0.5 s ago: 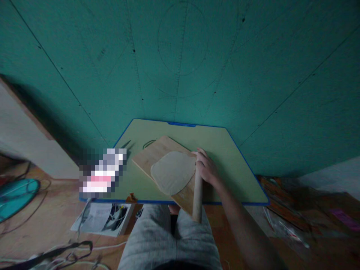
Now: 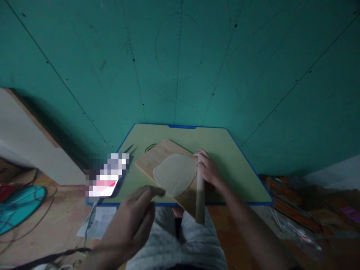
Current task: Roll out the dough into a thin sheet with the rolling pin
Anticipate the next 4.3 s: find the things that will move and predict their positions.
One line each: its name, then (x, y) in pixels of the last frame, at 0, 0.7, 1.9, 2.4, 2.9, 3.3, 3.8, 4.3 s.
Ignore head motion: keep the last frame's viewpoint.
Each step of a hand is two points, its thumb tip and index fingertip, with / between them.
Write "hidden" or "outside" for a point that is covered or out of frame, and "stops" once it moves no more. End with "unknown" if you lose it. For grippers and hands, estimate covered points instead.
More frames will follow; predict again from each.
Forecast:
left hand: (155, 204)/(160, 194) (187, 184)/(185, 168) (183, 168)/(181, 166) (156, 152)/(155, 158) (151, 152)/(151, 161) (152, 156)/(153, 158) (162, 152)/(161, 148) (161, 151)/(161, 150)

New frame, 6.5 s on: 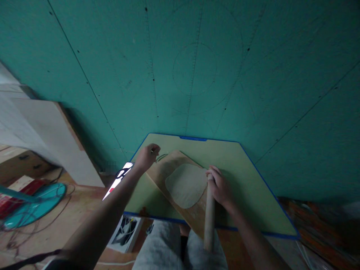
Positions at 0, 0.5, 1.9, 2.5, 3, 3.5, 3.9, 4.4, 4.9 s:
wooden rolling pin: (210, 210) (209, 210) (212, 211) (223, 221) (226, 220) (235, 217) (238, 212) (240, 206) (238, 205)
wooden cutting board with metal handle: (186, 189) (186, 189) (185, 188) (186, 187) (185, 193) (190, 198) (193, 199) (196, 199) (193, 202)
flattened sheet of dough: (186, 185) (186, 185) (185, 185) (185, 184) (186, 190) (190, 197) (193, 198) (197, 198) (195, 201)
left hand: (159, 148)/(159, 152) (160, 145)/(161, 147) (161, 157)/(159, 159) (156, 158)/(152, 159) (154, 164)/(150, 167) (150, 179)/(145, 181) (148, 182)/(143, 185) (149, 185)/(143, 190) (146, 193)/(140, 199)
right hand: (210, 178)/(204, 174) (209, 178)/(204, 174) (219, 179)/(213, 175) (228, 189)/(222, 183) (232, 188)/(228, 182) (232, 185)/(228, 177) (229, 181)/(225, 173) (227, 176)/(223, 170) (224, 176)/(219, 170)

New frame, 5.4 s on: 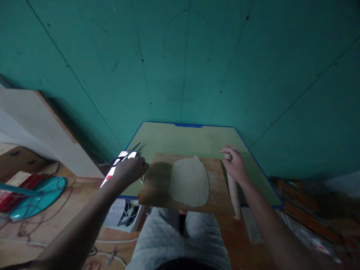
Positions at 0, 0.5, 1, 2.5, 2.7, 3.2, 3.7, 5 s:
wooden rolling pin: (232, 187) (237, 199) (237, 202) (237, 202) (237, 202) (237, 202) stops
left hand: (149, 164)/(145, 169) (194, 159)/(193, 158) (196, 161)/(194, 158) (197, 159)/(196, 162) (196, 157)/(196, 159) (196, 162)/(195, 163) (196, 160)/(195, 163) (208, 176)/(207, 173)
right hand: (225, 160)/(221, 154) (234, 169)/(230, 162) (233, 170)/(229, 164) (233, 170)/(230, 165) (233, 170)/(229, 165) (233, 170)/(229, 165) (232, 169)/(228, 164) (238, 167)/(235, 159)

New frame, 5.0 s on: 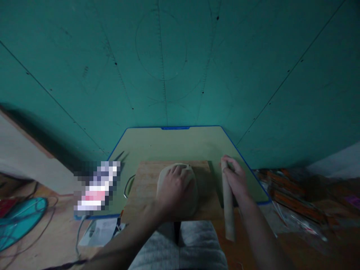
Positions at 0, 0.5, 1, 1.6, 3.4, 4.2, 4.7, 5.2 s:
wooden rolling pin: (227, 200) (187, 162) (191, 166) (194, 167) (197, 164) (219, 154) (220, 154) (217, 157)
left hand: (195, 180)/(194, 176) (181, 177)/(183, 168) (179, 157)/(174, 162) (186, 152)/(182, 151) unknown
right hand: (224, 166)/(222, 158) (200, 142)/(196, 137) (209, 159)/(210, 166) (206, 165)/(209, 173) (210, 168)/(206, 161) (232, 157)/(224, 172) (235, 159)/(228, 172) (234, 161)/(229, 174)

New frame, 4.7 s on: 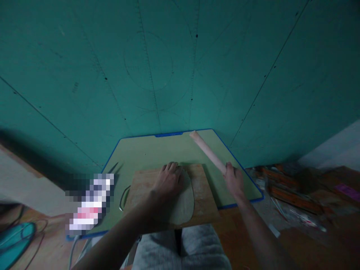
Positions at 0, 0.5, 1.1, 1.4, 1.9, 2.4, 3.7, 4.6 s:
wooden rolling pin: (213, 157) (210, 161) (212, 164) (212, 165) (210, 165) (210, 165) (208, 164) (207, 165)
left hand: (181, 175)/(182, 171) (176, 175)/(179, 169) (181, 175)/(179, 174) (181, 173)/(178, 174) (177, 173)/(180, 171) (180, 175)/(179, 177) (179, 170)/(180, 174) (172, 172)/(171, 172)
right hand: (227, 161)/(222, 174) (227, 162)/(224, 176) (228, 165)/(226, 179) (228, 166)/(227, 180) (228, 165)/(226, 180) stops

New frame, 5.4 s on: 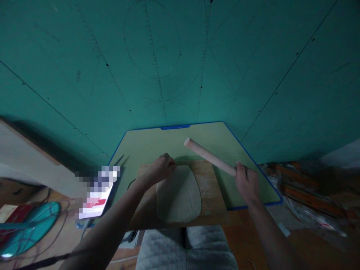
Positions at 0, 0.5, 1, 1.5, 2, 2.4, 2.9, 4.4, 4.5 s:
left hand: (173, 166)/(174, 168) (175, 169)/(173, 171) (177, 166)/(177, 169) (176, 169)/(176, 170) (175, 167)/(175, 170) (186, 169)/(186, 171) (185, 168)/(187, 171) (178, 169)/(177, 171) (177, 167)/(177, 170)

